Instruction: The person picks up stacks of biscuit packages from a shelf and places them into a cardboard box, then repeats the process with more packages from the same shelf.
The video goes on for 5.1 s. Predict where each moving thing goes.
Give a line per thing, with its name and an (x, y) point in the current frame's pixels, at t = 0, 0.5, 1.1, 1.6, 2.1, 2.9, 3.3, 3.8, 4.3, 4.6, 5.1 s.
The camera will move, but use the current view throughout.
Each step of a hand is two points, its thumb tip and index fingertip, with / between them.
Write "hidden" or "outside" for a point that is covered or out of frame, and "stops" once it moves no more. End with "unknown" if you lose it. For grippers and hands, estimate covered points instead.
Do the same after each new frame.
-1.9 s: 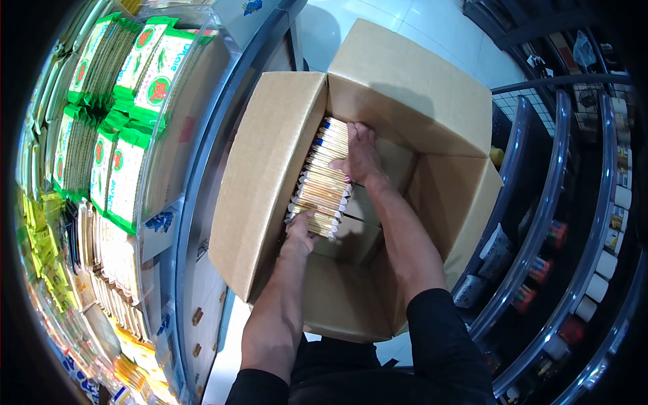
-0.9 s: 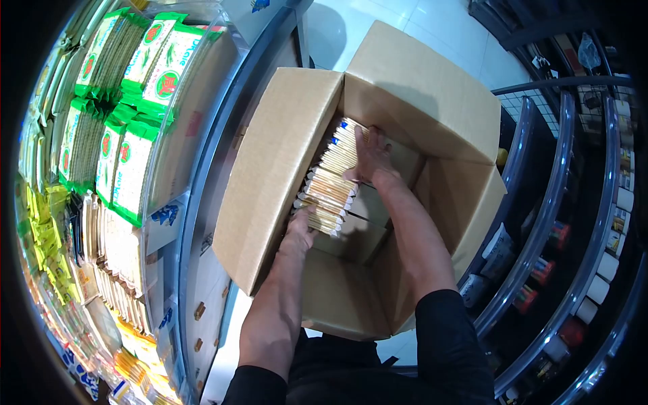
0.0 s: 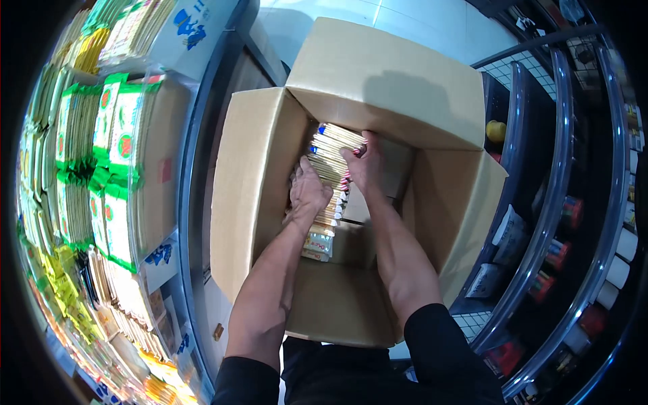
stack of biscuit packs with blue and red-striped ends: (334, 154) (339, 154) (344, 157) (344, 157) (343, 160) (343, 162) (343, 165) (344, 190) (265, 375) outside outside
left hand: (325, 185)/(301, 156) (323, 179)/(308, 148) (318, 178)/(316, 145) (326, 181)/(317, 149) (331, 179)/(315, 148) (340, 191)/(328, 153) (340, 194)/(330, 158) (347, 229)/(320, 182) outside/(240, 354) outside outside
right hand: (342, 153)/(363, 133) (351, 146)/(363, 136) (356, 146)/(367, 139) (355, 150)/(366, 138) (356, 151)/(364, 137) (350, 152)/(353, 138) (354, 153)/(351, 143) (364, 177)/(361, 160) (321, 379)/(336, 328) outside outside

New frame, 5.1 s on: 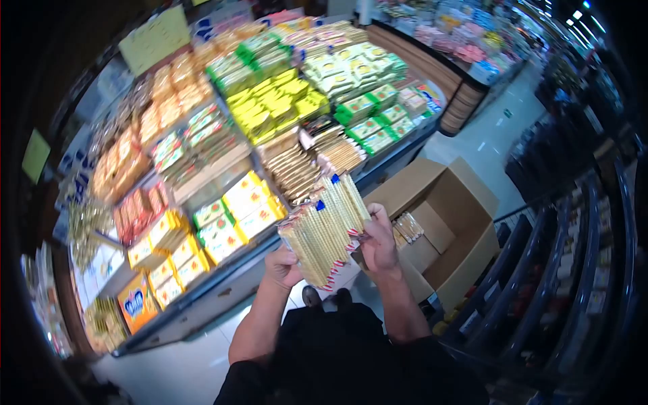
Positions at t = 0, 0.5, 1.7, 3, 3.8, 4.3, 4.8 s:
stack of biscuit packs with blue and red-striped ends: (324, 229) (250, 316) (134, 392) hidden (72, 341) (63, 317) (62, 293)
left hand: (290, 260)/(313, 223) (240, 350)/(242, 310) outside/(136, 392) unknown
right hand: (367, 223)/(366, 213) (270, 301)/(265, 283) (121, 369)/(128, 372) unknown

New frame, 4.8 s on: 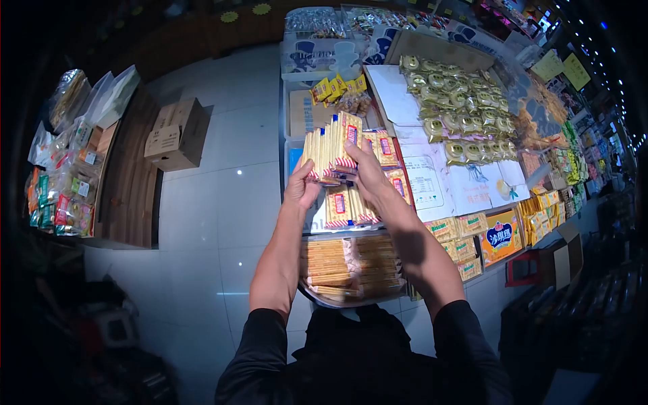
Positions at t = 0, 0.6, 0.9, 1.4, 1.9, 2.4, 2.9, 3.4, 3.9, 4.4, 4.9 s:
stack of biscuit packs with blue and red-striped ends: (332, 150) (338, 141) (336, 141) (331, 143) (338, 139) (340, 145) (344, 147) (344, 146) (345, 146) (343, 143) (342, 149)
left hand: (311, 161)/(316, 145) (320, 155)/(323, 152) (324, 156)/(321, 156) (319, 141)/(329, 146) (325, 137)/(342, 144) (335, 140)/(324, 141) (349, 147)/(330, 142) (350, 147)/(335, 144) (346, 140)/(327, 140) (333, 143)/(330, 141) (331, 144)/(335, 144)
right hand: (346, 143)/(343, 134) (337, 137)/(342, 135) (334, 140)/(349, 137) (332, 146)/(345, 128) (331, 155)/(345, 135) (354, 164)/(370, 145) (337, 219)/(342, 207) (338, 210)/(339, 206) (352, 193)/(360, 184) (341, 161)/(358, 147) (339, 228)/(349, 218)

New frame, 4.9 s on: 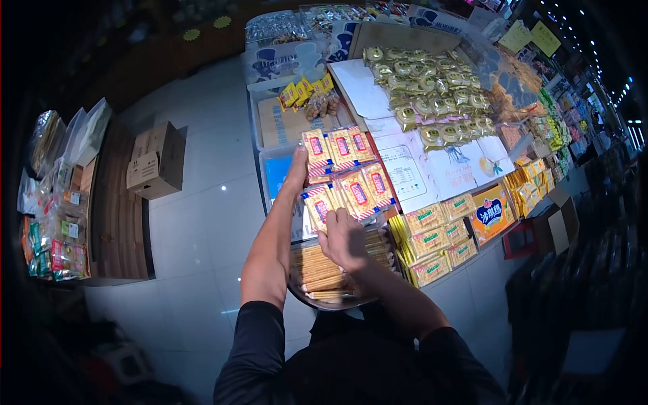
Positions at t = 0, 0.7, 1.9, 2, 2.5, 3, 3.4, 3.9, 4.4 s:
left hand: (303, 149)/(308, 148) (317, 174)/(299, 174) (295, 222)/(270, 208) (355, 248)/(331, 233) (524, 262)/(521, 254) (552, 251)/(549, 252) (560, 236)/(557, 237) (566, 230)/(563, 230) (575, 220)/(573, 220)
right hand: (323, 232)/(331, 222) (362, 224)/(373, 217) (464, 323)/(466, 317) (477, 321)/(478, 316) (507, 311)/(507, 307) (534, 278)/(533, 278) (548, 266)/(546, 266) (566, 254)/(565, 255) (579, 227)/(578, 227)

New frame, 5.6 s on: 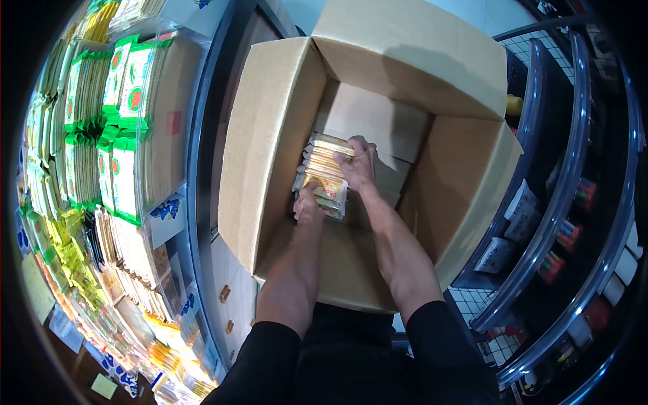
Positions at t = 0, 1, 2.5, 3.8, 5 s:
stack of biscuit packs with white ends: (324, 174) (333, 140) (343, 107) stops
large open cardboard box: (367, 157) (367, 157) (367, 157) (327, 243) (325, 227)
left hand: (314, 181)/(314, 186) (322, 142)/(322, 142) (333, 115)/(337, 123) (294, 348)/(283, 331) (265, 333)/(258, 322)
right hand: (335, 156)/(348, 142) (349, 135)/(351, 104) (368, 107)/(383, 101) (315, 293)/(327, 261) (317, 300)/(331, 287)

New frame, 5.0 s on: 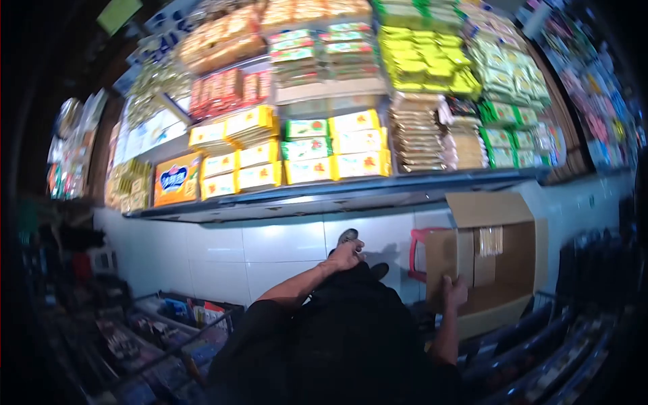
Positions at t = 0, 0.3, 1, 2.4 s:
left hand: (363, 256)/(361, 245) (351, 261)/(346, 250) (224, 202)/(217, 196) (200, 133)/(201, 132)
right hand: (445, 278)/(455, 280) (443, 281)/(457, 275) (372, 227)/(378, 211) (244, 117)/(256, 115)

